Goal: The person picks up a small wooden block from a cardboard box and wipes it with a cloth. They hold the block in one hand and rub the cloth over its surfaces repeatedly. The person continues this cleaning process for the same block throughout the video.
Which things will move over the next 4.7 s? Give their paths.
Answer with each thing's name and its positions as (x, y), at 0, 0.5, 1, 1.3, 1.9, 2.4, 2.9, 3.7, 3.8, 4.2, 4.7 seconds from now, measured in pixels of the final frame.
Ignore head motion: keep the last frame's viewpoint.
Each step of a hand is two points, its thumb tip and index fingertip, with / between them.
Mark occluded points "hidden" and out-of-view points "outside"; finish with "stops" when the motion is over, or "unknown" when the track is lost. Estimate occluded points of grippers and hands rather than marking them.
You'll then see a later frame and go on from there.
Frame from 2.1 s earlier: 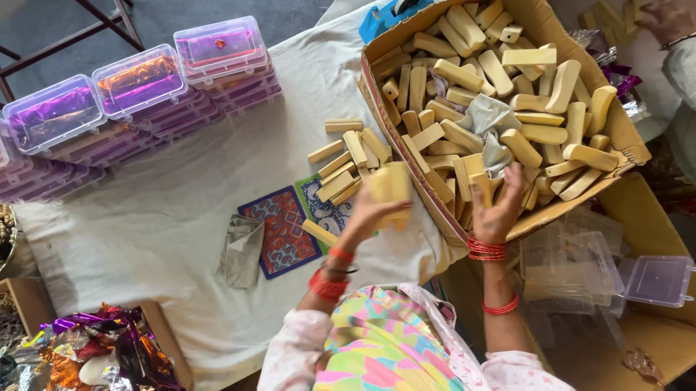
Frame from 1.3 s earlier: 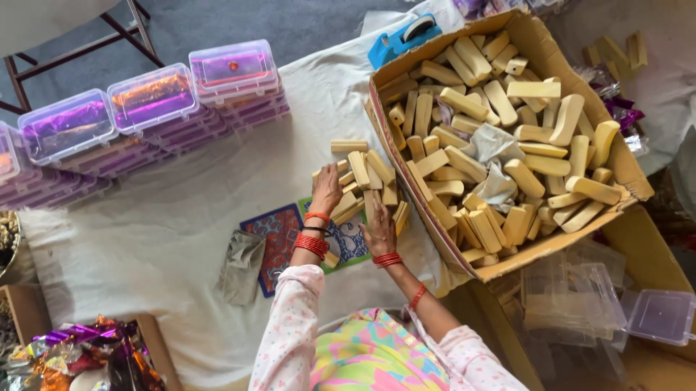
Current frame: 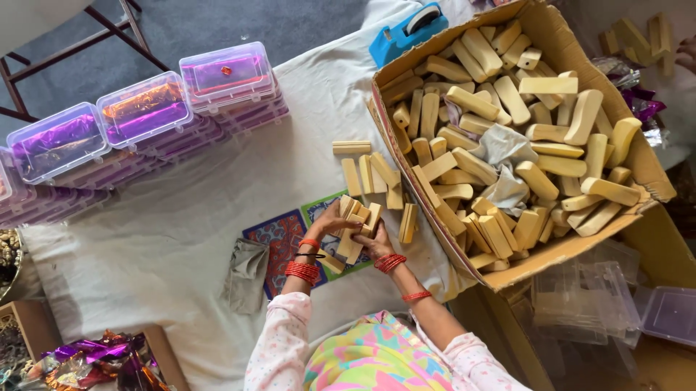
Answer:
large handful of wooden blocks: (358, 225) (411, 222) (523, 215) (523, 215) (523, 215) (523, 215) (523, 215) (523, 215) (523, 215) (523, 215) hidden
small handful of wooden blocks: (376, 172) (376, 172) (376, 172) (376, 172) (366, 171) (498, 180) (482, 181) (482, 181) (482, 181) (482, 181) hidden
small handful of wooden blocks: hidden hidden hidden hidden hidden (388, 218) (401, 220) (392, 243) (396, 250) (437, 255) (515, 258)
left hand: (360, 224)/(352, 204) (418, 239)/(408, 200) (390, 227)/(391, 198) (326, 258)/(332, 245) (324, 266)/(327, 253) (326, 262)/(327, 248) (408, 236)/(406, 209) (270, 294)/(236, 281) (274, 289)/(240, 278) (274, 292)/(247, 277) (259, 295)/(237, 291)
right hand: (354, 236)/(367, 215) (414, 241)/(407, 232) (523, 235)/(568, 227) (365, 214)/(375, 180) (363, 187)/(358, 172) (473, 185)/(489, 175) (384, 244)/(397, 215) (391, 241)/(385, 231) (393, 246)/(385, 237) (429, 245)/(446, 239) (450, 189)/(478, 175)

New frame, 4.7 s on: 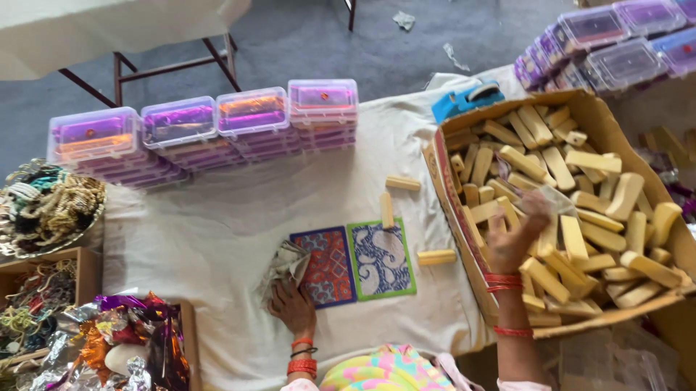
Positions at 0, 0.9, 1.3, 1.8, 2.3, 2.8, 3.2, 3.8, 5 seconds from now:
grey folded cloth: (286, 268) (292, 270) (284, 265) (287, 257) (285, 263) (286, 260) (290, 263) (305, 284) (338, 327)
pale wooden block: (403, 184) (403, 184) (403, 184) (407, 189) (415, 201) (444, 219) stops
pale wooden block: (387, 210) (387, 210) (387, 210) (406, 209) (407, 213) (435, 236) stops
left hand: (303, 285)/(286, 274) (308, 290)/(292, 278) (303, 284)/(284, 275) (301, 276)/(278, 267) (292, 286)/(273, 267) (283, 279)/(275, 264) (283, 272)/(271, 250) (301, 272)/(294, 269) (306, 291)/(352, 281)
right hand: (502, 209)/(530, 196) (366, 116)/(337, 104) (370, 139)/(384, 105) (421, 192)/(413, 183) (410, 222)/(412, 206) (415, 265)/(419, 245) (411, 312)/(415, 293) (421, 305)/(420, 293) (387, 246)/(382, 234)

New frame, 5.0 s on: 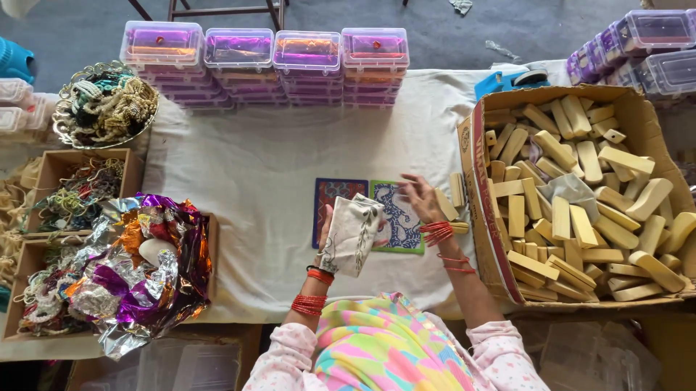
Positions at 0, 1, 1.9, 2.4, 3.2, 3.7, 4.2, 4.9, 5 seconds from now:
grey folded cloth: (351, 234) (353, 229) (394, 227) (400, 221) (382, 177) (374, 178) (372, 183) (386, 213) (397, 217)
pale wooden block: (457, 228) (408, 215) (394, 176) (406, 165) (384, 208) (379, 210) (380, 212) (396, 175) (408, 172)
left hand: (327, 202)/(369, 201) (321, 208)/(355, 199) (385, 204)/(404, 194) (393, 198)/(413, 191) (367, 185)/(390, 180) (355, 174)/(386, 170) (359, 180)/(386, 175) (378, 195)/(400, 190) (390, 200)/(411, 193)
right hand: (404, 185)/(401, 174) (407, 213)/(415, 201) (397, 179)/(402, 153) (407, 176)/(417, 146) (388, 222)/(391, 197) (382, 226)/(383, 198) (386, 224)/(396, 193) (393, 189)/(401, 160) (405, 180)/(415, 153)

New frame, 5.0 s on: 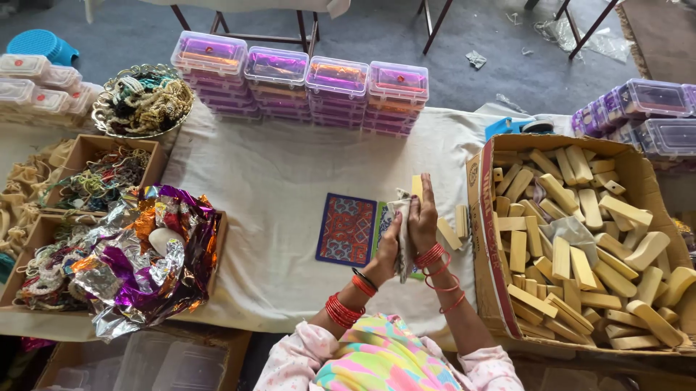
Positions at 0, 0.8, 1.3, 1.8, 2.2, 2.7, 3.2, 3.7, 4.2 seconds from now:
grey folded cloth: (402, 231) (385, 213) (389, 200) (385, 195) (409, 234) (394, 231) (398, 239) (391, 233) (396, 228)
pale wooden block: (418, 189) (392, 204) (396, 224) (388, 224) (422, 192) (412, 184) (422, 187) (417, 186) (416, 187)
left hand: (397, 214)/(417, 211) (375, 200)/(402, 194) (378, 199)/(405, 200) (372, 192)/(396, 190) (404, 220)/(427, 223) (386, 216)/(410, 214) (393, 229)/(409, 224) (384, 229)/(396, 221) (389, 219)/(409, 213)
right hand: (414, 195)/(426, 171) (397, 221)/(405, 200) (394, 230)/(402, 204) (389, 238)/(391, 216) (422, 202)/(436, 179) (413, 194)/(429, 171) (417, 199)/(432, 175) (415, 196)/(433, 172) (413, 201)/(425, 177)

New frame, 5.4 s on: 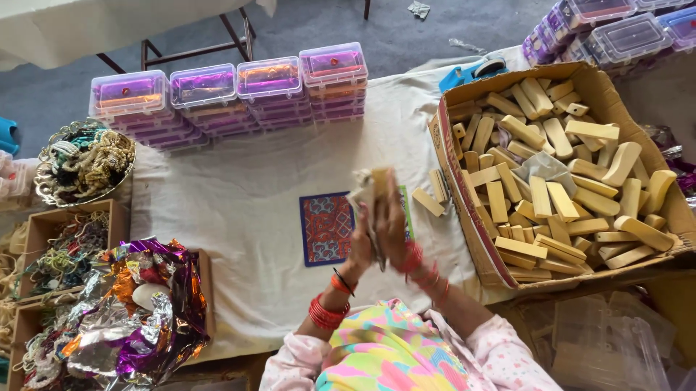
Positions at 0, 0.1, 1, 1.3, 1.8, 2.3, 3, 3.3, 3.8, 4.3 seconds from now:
grey folded cloth: (367, 209) (346, 185) (379, 223) (351, 191) (344, 188) (333, 187) (367, 217) (354, 190) (336, 187) (336, 193)
pale wooden block: (380, 185) (360, 218) (391, 171) (367, 200) (363, 214) (353, 222) (381, 179) (362, 216) (337, 193) (344, 203)
left hand: (359, 212)/(369, 201) (335, 200)/(360, 189) (371, 216)/(388, 205) (344, 206)/(365, 197) (337, 204)/(361, 203) (323, 200)/(343, 186) (357, 217)/(373, 207) (347, 200)/(372, 197) (329, 201)/(349, 190) (330, 203)/(351, 193)
right hand: (380, 198)/(393, 170) (368, 230)/(375, 203) (391, 183)/(403, 157) (369, 217)/(376, 190) (361, 234)/(368, 207) (354, 239)/(359, 207) (375, 191)/(389, 164) (367, 230)/(377, 201) (347, 213)/(357, 182) (348, 224)/(353, 197)

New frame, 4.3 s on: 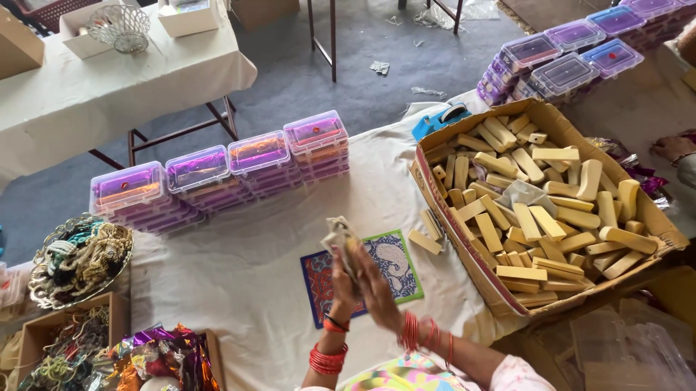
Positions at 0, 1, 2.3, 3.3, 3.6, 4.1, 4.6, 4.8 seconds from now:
grey folded cloth: (340, 243) (367, 268) (351, 251) (385, 276) (372, 261) (355, 253) (349, 255) (365, 268)
pale wooden block: (352, 254) (372, 242) (375, 286) (397, 247) (388, 256) (377, 289) (374, 291) (376, 249)
left hand: (336, 254)/(354, 240) (386, 273)/(374, 254) (342, 262)/(359, 248) (380, 276)/(395, 263) (370, 266)/(385, 251) (344, 260)/(361, 244) (337, 258)/(359, 245) (358, 268)/(373, 254)
right hand: (360, 274)/(361, 247) (379, 260)/(383, 233) (379, 304)/(380, 276) (402, 259)/(407, 234) (396, 271)/(400, 242) (386, 309)/(382, 281) (382, 303)/(385, 274) (383, 263)/(383, 237)

